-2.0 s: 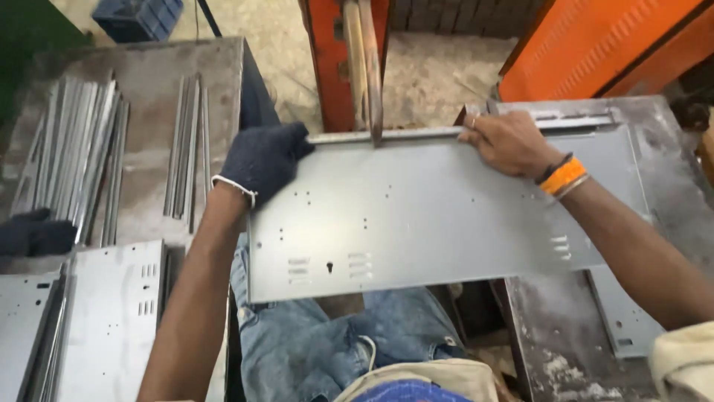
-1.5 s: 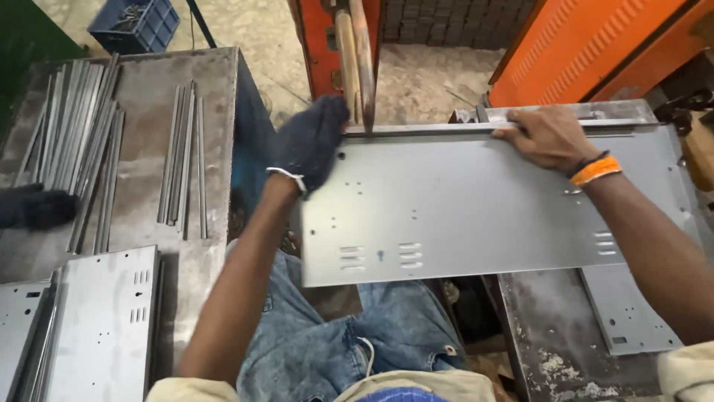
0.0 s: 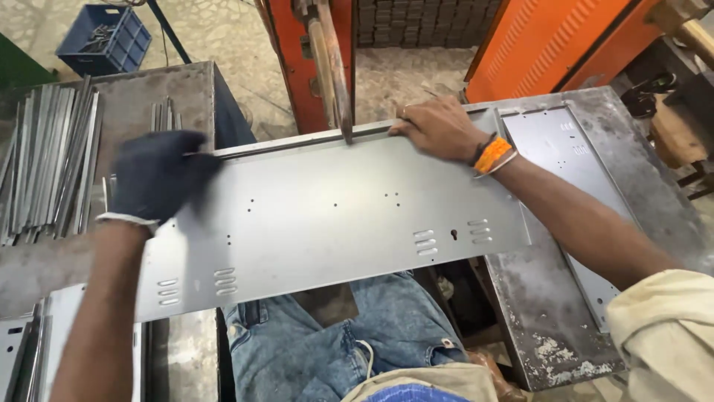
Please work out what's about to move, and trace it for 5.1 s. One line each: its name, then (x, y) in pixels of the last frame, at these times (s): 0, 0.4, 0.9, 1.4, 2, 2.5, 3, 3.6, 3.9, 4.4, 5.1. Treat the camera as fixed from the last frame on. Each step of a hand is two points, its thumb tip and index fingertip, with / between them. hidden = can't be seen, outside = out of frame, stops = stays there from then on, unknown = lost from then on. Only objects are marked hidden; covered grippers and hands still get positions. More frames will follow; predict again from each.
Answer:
grey sheet metal panel with vents: (324, 214) (292, 222) (288, 229) (221, 255) (221, 266) (312, 299) (315, 297) (314, 295) (317, 294) (282, 304) outside
long flat metal bar: (318, 137) (292, 141) (288, 147) (219, 169) (215, 186) (280, 208) (333, 227) (312, 236) (333, 233) (545, 270) (329, 263)
left hand: (222, 162)/(207, 144) (327, 138)/(310, 139) (326, 149)/(303, 154) (260, 170)/(235, 175) (257, 186)/(230, 189) (320, 229)/(290, 235) (327, 251)/(299, 245) (322, 251)/(300, 242) (326, 252)/(301, 243) (298, 240)/(281, 238) outside
right hand: (393, 131)/(415, 130) (375, 134)/(393, 130) (373, 139)/(390, 135) (393, 134)/(390, 128) (391, 139)/(380, 136) (423, 193)/(417, 178) (377, 235)/(373, 203) (330, 248)/(335, 218) (337, 243)/(343, 231) (538, 278)/(550, 279) (354, 268)/(362, 254)

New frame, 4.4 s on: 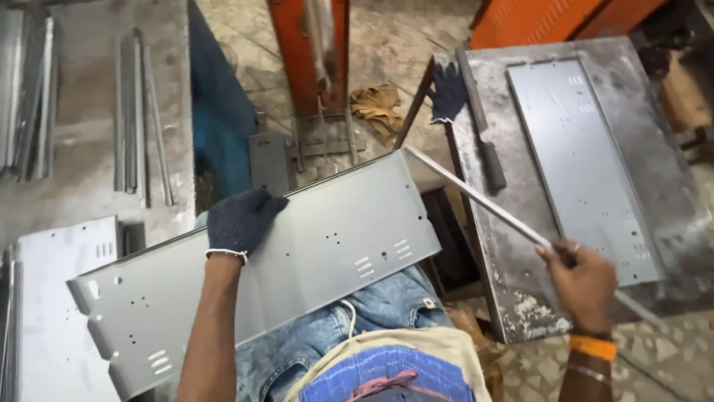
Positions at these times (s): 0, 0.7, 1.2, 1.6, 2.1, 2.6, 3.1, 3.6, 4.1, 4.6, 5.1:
grey sheet metal panel with vents: (262, 274) (64, 358) (62, 275) stops
grey sheet metal panel with vents: (582, 168) (582, 168) (582, 168) (582, 168) (582, 168) (606, 158) (555, 166) (522, 153) (360, 137) (328, 116) (366, 107)
long flat metal bar: (541, 240) (319, 227) (335, 225) (405, 208) (586, 214) (587, 197) (567, 163) (629, 173) (469, 115) (528, 113) (429, 62)
left hand: (287, 203)/(270, 200) outside (248, 233)/(249, 214) (383, 196)/(392, 194) (460, 212)/(465, 214) (490, 225)/(492, 227) (552, 234)/(542, 204) (483, 203)/(482, 169) (338, 216)/(324, 188) (212, 131)/(181, 104) (255, 137)/(224, 78)
right hand: (534, 248)/(545, 249) (345, 234)/(354, 219) (356, 233)/(365, 222) (404, 221)/(414, 211) (566, 192)/(579, 193) (575, 190)/(581, 190) (552, 179)/(552, 182) (601, 172)/(605, 177) (444, 142)/(440, 120) (532, 115)/(525, 112) (414, 70)/(425, 59)

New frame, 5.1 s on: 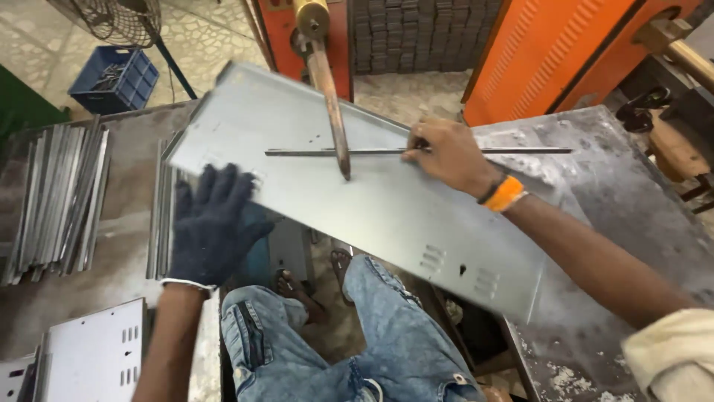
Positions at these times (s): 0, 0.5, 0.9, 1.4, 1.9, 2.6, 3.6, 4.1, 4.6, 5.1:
long flat metal bar: (418, 151) (391, 141) (368, 118) (360, 125) (359, 120) (363, 120) (356, 113) (353, 117) (351, 123) (343, 127)
thin metal channel strip: (190, 217) (190, 217) (190, 217) (190, 217) (190, 217) (191, 252) (185, 218) (310, 142) (352, 131) (344, 134)
left hand: (271, 223)/(246, 176) (282, 237)/(265, 228) (288, 245)/(275, 234) (236, 150)/(223, 145) (144, 135)/(139, 123) (202, 315)/(205, 319) (42, 288)/(45, 278) (236, 166)/(223, 166) (228, 162)/(215, 167) (220, 162)/(211, 159)
right hand: (407, 157)/(415, 148) (382, 145)/(390, 138) (357, 119)/(382, 116) (370, 125)/(375, 121) (376, 122)/(383, 120) (379, 122)/(382, 125) (358, 117)/(369, 112) (358, 118)/(360, 113) (358, 126)/(362, 120) (355, 126)/(375, 125)

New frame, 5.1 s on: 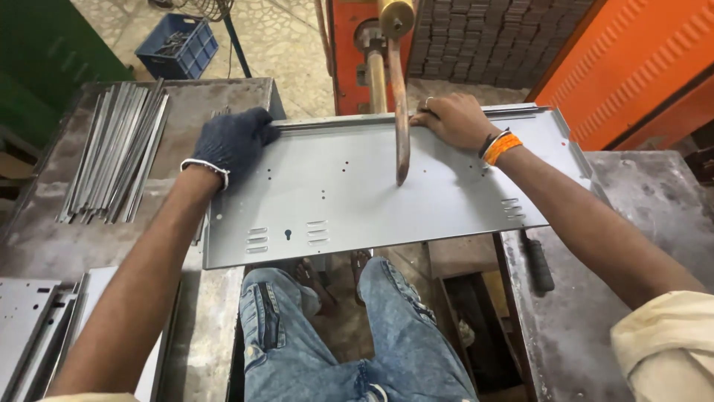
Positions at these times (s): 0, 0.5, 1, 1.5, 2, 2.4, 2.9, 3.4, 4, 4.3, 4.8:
grey sheet metal panel with vents: (396, 188) (403, 190) (408, 188) (408, 189) (375, 187) (387, 193) (397, 234) (406, 234) (467, 239) (477, 240) (480, 243)
long flat metal bar: (402, 117) (396, 124) (396, 120) (411, 116) (399, 122) (400, 135) (429, 158) (432, 164) (485, 165) (499, 166) (495, 170)
thin metal channel strip: (402, 124) (396, 130) (396, 127) (411, 122) (401, 128) (403, 141) (430, 165) (433, 170) (486, 171) (497, 172) (494, 175)
left hand: (276, 129)/(267, 125) (255, 116)/(264, 107) (245, 103)/(256, 94) (278, 132)/(277, 123) (268, 138)/(266, 124) (292, 140)/(293, 126) (269, 177)/(269, 169) (272, 184)/(271, 175) (341, 167)/(339, 161) (350, 172)/(344, 167) (353, 161)/(351, 152)
right hand: (413, 119)/(434, 121) (415, 122)/(416, 117) (415, 121)/(419, 117) (417, 115)/(416, 111) (425, 123)/(430, 116) (436, 137)/(452, 138) (448, 165)/(470, 164) (450, 169)/(472, 168) (511, 169)/(526, 169) (515, 172)/(530, 166) (496, 176)/(521, 177)

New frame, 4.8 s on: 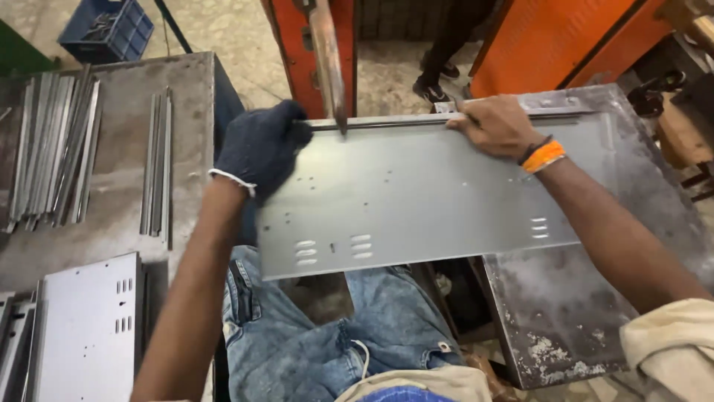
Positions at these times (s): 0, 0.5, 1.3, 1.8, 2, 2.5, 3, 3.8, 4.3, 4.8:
grey sheet metal panel with vents: (441, 192) (480, 193) (336, 199) (302, 211) (302, 206) (291, 219) (294, 218) (218, 238) (229, 240) (241, 248)
long flat metal bar: (446, 117) (466, 119) (330, 124) (310, 128) (305, 129) (295, 137) (296, 139) (226, 151) (234, 154) (244, 159)
thin metal channel strip: (446, 123) (467, 125) (332, 130) (310, 135) (305, 135) (297, 142) (298, 145) (228, 158) (236, 160) (246, 165)
left hand: (303, 126)/(300, 117) (297, 100)/(321, 110) (186, 168)/(170, 171) (161, 144)/(127, 122) (259, 151)/(244, 129) (318, 138)/(289, 145) (323, 148)/(287, 159) (254, 157)/(217, 170) (260, 160)/(227, 170) (273, 167)/(237, 181)
right hand: (451, 124)/(474, 122) (478, 126)/(493, 116) (401, 116)/(412, 101) (386, 116)/(400, 111) (385, 119)/(399, 112) (381, 125)/(402, 124) (378, 131)/(399, 129) (397, 119)/(396, 119) (397, 113)/(395, 114) (417, 128)/(412, 124)

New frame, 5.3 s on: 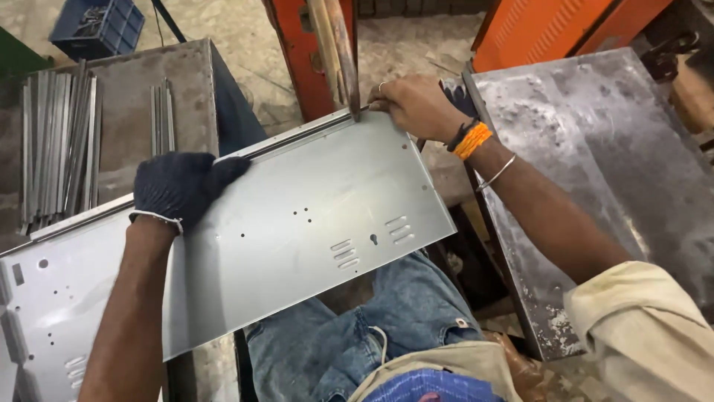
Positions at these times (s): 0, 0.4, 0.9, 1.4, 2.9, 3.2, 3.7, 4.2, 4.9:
grey sheet metal panel with vents: (223, 255) (235, 269) (285, 270) (292, 304) (294, 301) (288, 299) (290, 299) (297, 301) (216, 365)
long flat metal bar: (218, 164) (228, 180) (279, 206) (296, 243) (299, 251) (321, 242) (452, 233) (416, 233) (346, 245)
thin metal channel strip: (220, 171) (230, 185) hidden hidden hidden hidden hidden hidden hidden
left hand: (245, 170)/(211, 184) (253, 182)/(220, 197) (274, 217)/(234, 230) (298, 250)/(272, 250) (289, 259)/(290, 246) (283, 258)/(282, 241) (293, 253)/(286, 236) (294, 243)/(285, 247) (174, 291)/(172, 304)
right hand: (391, 105)/(376, 102) (394, 115)/(386, 110) (411, 154)/(410, 146) (427, 203)/(427, 189) (306, 255)/(301, 240) (330, 246)/(340, 233) (472, 239)/(479, 233) (430, 240)/(440, 235) (362, 252)/(374, 244)

